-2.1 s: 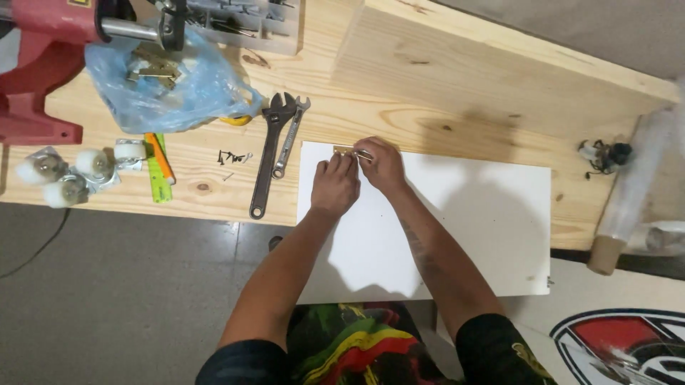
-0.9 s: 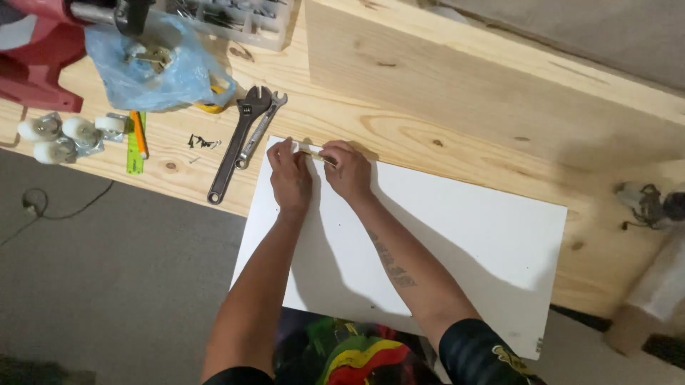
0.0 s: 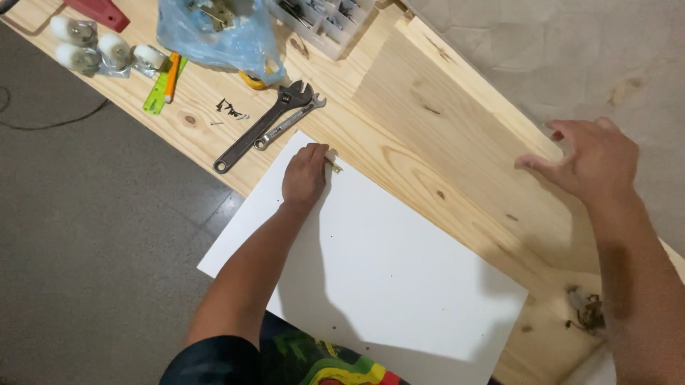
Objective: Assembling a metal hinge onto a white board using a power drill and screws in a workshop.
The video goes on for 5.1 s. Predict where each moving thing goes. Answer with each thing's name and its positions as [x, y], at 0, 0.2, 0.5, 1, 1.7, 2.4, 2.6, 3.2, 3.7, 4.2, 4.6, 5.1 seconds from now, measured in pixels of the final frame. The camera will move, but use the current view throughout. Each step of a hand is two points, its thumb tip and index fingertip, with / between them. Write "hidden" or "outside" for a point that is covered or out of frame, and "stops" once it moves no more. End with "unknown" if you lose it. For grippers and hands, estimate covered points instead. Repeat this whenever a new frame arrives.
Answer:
brass hinge: [333, 165] [332, 164] [336, 165] [337, 167] [339, 165] [337, 164] [336, 163] [334, 162] [336, 162] [340, 158] stops
pine wood box panel: [482, 150] [487, 151] [488, 149] [470, 164] [416, 164] [403, 164] [405, 163] [437, 163] [432, 156] [424, 152] [421, 154] [421, 141]
left hand: [321, 160]/[327, 150] [322, 159]/[327, 158] [322, 162]/[328, 154] [325, 164]/[330, 165] [320, 170]/[331, 167] [320, 170]/[332, 170] [322, 169]/[336, 170] [316, 167]/[327, 159] [319, 158]/[320, 159] [323, 155]/[330, 156] [347, 166]/[333, 153] [353, 168]/[334, 156]
right hand: [519, 163]/[550, 129] [511, 172]/[549, 150] [533, 180]/[571, 170] [555, 222]/[581, 169] [481, 227]/[514, 191] [499, 218]/[511, 158] [500, 203]/[503, 153] [511, 165]/[500, 142] [494, 146]/[474, 130] [461, 120]/[465, 120] [452, 123]/[455, 110] [467, 114]/[476, 114]

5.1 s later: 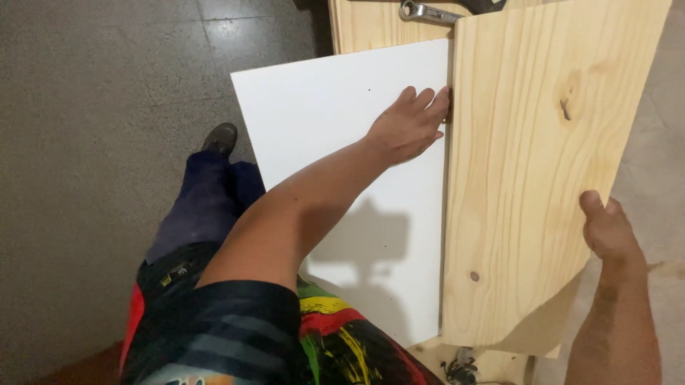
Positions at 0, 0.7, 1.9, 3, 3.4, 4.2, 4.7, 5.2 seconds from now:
brass hinge: [445, 115] [445, 106] [432, 114] [434, 123] [437, 122] [429, 121] stops
pine wood box panel: [535, 176] [529, 159] [501, 176] [480, 182] [495, 180] [469, 188] [461, 189] [475, 189]
left hand: [440, 133]/[439, 104] [434, 122]/[445, 89] [418, 135]/[429, 108] [420, 137]/[431, 118] [424, 136]/[438, 118] [416, 134]/[429, 121] [414, 129]/[430, 122] [413, 127]/[426, 118]
right hand: [590, 193]/[579, 195] [576, 182]/[582, 187] [542, 167]/[543, 173] [539, 164]/[539, 177] [543, 162]/[546, 168] [524, 167]/[514, 195] [529, 174]/[527, 159] [528, 174]/[515, 190]

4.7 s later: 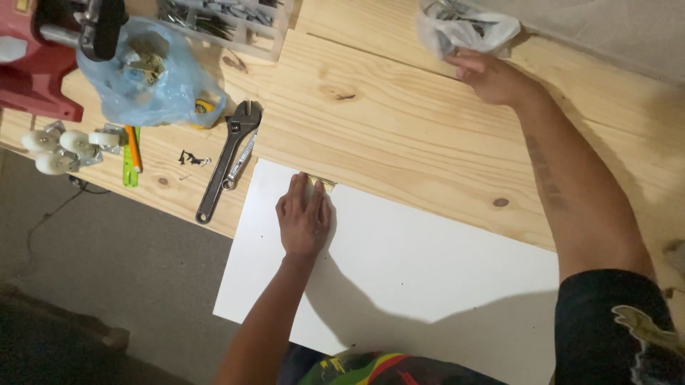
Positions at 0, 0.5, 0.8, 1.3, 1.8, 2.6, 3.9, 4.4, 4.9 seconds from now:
brass hinge: [322, 184] [319, 183] [320, 183] [323, 183] [316, 196] [292, 187] [228, 210] [229, 316] [224, 333]
pine wood box panel: [439, 144] [433, 142] [433, 142] [437, 141] [460, 185] [460, 345] [425, 351] [467, 337] [456, 321]
left hand: [322, 197]/[320, 184] [319, 198]/[318, 185] [319, 199]/[317, 185] [322, 198]/[319, 183] [317, 209]/[315, 201] [288, 193]/[283, 182] [230, 207]/[227, 226] [234, 309]/[253, 305] [229, 314]/[256, 311]
right hand: [459, 68]/[447, 58] [445, 83]/[465, 95] [449, 81]/[478, 101] [451, 83]/[475, 76] [470, 224]/[487, 175] outside/[520, 366] outside/[513, 382] [504, 201]/[490, 159] [516, 110]/[505, 91]

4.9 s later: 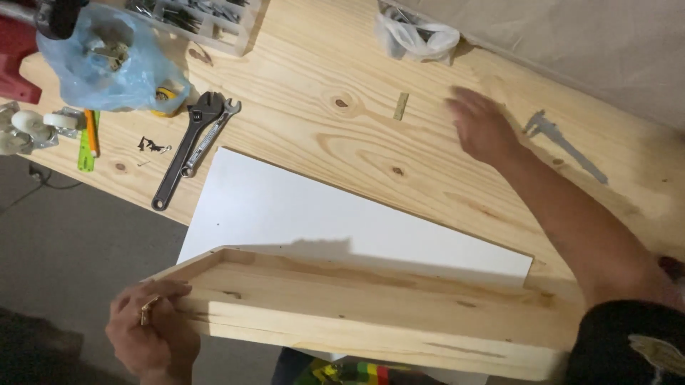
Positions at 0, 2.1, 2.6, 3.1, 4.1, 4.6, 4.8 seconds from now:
brass hinge: [148, 310] [204, 62] [214, 64] [203, 125] [229, 156] [251, 158] [246, 150]
pine wood box panel: [385, 308] [408, 148] [411, 141] [420, 135] [386, 163] stops
brass hinge: [401, 106] [562, 231] hidden hidden hidden hidden hidden
left hand: [155, 292]/[187, 292] [196, 66]/[202, 64] [216, 65]/[216, 73] [210, 122]/[203, 133] [233, 163]/[232, 168] [239, 150]/[240, 158] [228, 139]/[230, 153]
right hand: [456, 119]/[447, 101] [552, 237]/[568, 202] unknown

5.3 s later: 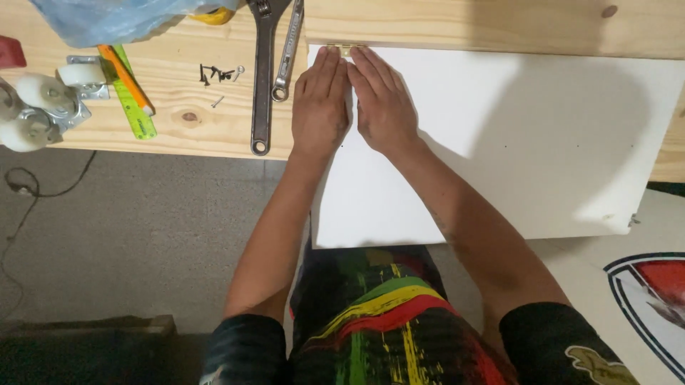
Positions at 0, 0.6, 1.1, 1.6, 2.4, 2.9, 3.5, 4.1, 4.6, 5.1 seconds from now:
brass hinge: [345, 49] [339, 51] [340, 50] [340, 51] [344, 48] [383, 52] stops
left hand: [338, 84]/[344, 60] [312, 77]/[286, 43] [340, 82]/[344, 65] [339, 85]/[345, 66] [346, 82]/[349, 65] [388, 79]/[387, 67] [384, 87]/[389, 67] [380, 87]/[388, 69] [343, 253]/[352, 236] [376, 280]/[391, 272]
right hand: [363, 90]/[348, 64] [365, 96]/[345, 68] [361, 94]/[345, 64] [362, 96]/[346, 72] [369, 93]/[354, 79] [404, 85]/[393, 76] [408, 84]/[397, 77] [415, 86]/[402, 79] [427, 194]/[425, 182] [445, 276]/[443, 279]

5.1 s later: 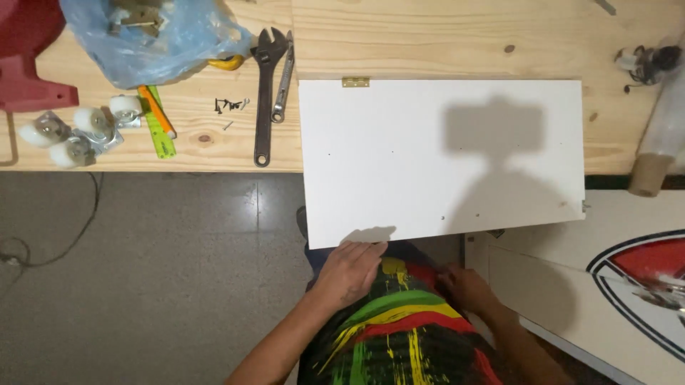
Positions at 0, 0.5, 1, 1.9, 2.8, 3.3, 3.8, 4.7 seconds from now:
brass hinge: hidden hidden hidden outside outside outside [373, 322] [316, 288]
left hand: [373, 260]/[385, 246] [419, 315]/[423, 301] [423, 363]/[417, 339] outside outside outside [373, 330]/[370, 330] [312, 291]/[307, 285]
right hand: [440, 275]/[439, 282] [451, 324]/[449, 320] [435, 326]/[425, 318] outside outside outside [371, 321]/[376, 323] [310, 297]/[307, 278]

